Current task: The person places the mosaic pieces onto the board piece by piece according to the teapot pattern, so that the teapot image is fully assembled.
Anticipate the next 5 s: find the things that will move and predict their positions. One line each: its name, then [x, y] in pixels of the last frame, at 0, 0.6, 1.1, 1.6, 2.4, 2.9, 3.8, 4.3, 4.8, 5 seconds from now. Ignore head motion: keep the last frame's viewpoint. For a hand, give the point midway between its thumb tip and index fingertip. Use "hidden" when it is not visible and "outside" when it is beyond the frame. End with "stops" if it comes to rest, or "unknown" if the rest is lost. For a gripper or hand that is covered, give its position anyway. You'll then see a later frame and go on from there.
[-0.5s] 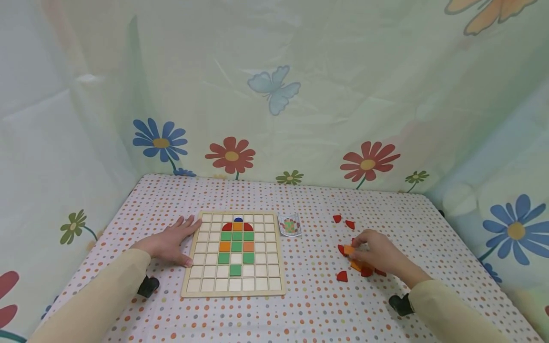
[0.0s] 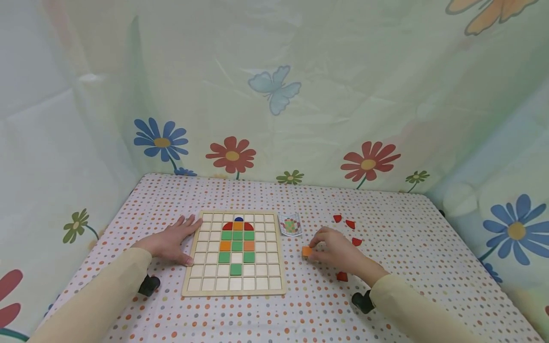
orange square tile: [307, 252] [263, 263] [251, 269] stops
right hand: [322, 256] [278, 266] [266, 272] [264, 273] [264, 271] [276, 261] [368, 255] [369, 269] stops

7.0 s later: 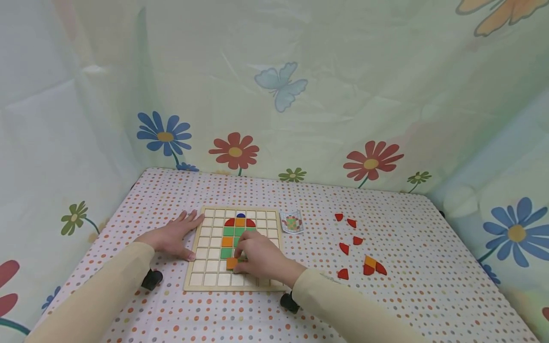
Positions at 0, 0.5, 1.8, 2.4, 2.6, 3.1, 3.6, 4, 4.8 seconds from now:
right hand: [248, 266] [242, 269] [241, 270] [272, 254] [295, 250] [347, 247] [386, 256] [385, 261] [383, 262]

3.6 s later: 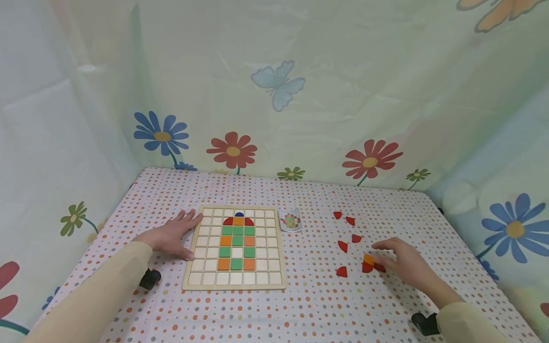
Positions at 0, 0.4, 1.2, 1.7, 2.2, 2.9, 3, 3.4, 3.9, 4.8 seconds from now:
orange square tile: [369, 259] [369, 259] [368, 257] [368, 257] [367, 256] [324, 245] [313, 243] [279, 244] [252, 248] [238, 252]
right hand: [385, 254] [384, 258] [381, 259] [383, 260] [382, 258] [339, 249] [329, 248] [294, 247] [267, 250] [253, 255]

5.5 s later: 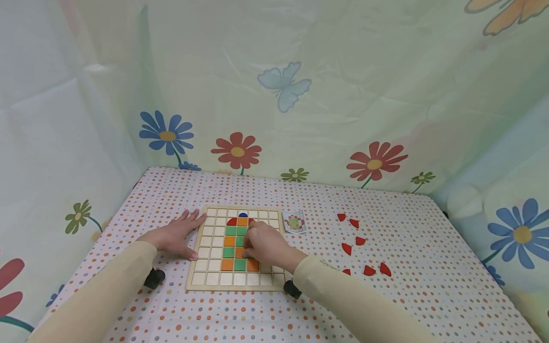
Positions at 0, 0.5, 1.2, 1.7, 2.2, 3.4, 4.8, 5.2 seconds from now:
right hand: [256, 255] [257, 254] [310, 235] [356, 231] [359, 248] [356, 252] [348, 252] [347, 252]

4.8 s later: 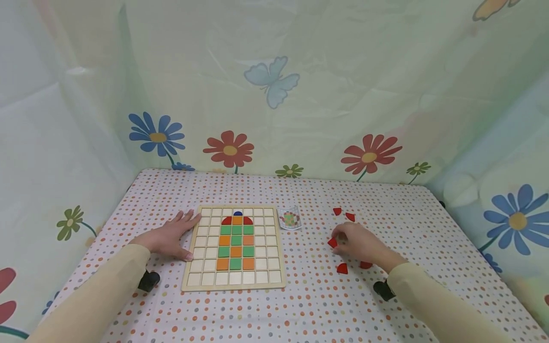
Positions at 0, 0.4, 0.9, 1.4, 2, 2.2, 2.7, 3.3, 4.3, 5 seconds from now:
red quarter-circle tile: [333, 243] [332, 243] [315, 234] [278, 227] [262, 228] stops
right hand: [345, 246] [344, 246] [327, 237] [290, 229] [273, 231] [271, 231] [270, 232] [272, 229] [297, 223] [357, 258]

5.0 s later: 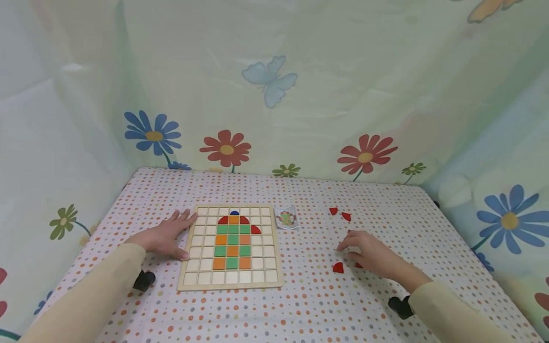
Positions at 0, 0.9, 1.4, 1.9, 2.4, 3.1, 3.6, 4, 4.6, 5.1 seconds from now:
red quarter-circle tile: [338, 268] [333, 263] [328, 262] [326, 259] [321, 258] [320, 256] [291, 246] [273, 238] [268, 239] [268, 240]
right hand: [353, 257] [346, 267] [336, 261] [336, 265] [333, 263] [331, 261] [303, 249] [285, 242] [280, 242] [279, 242]

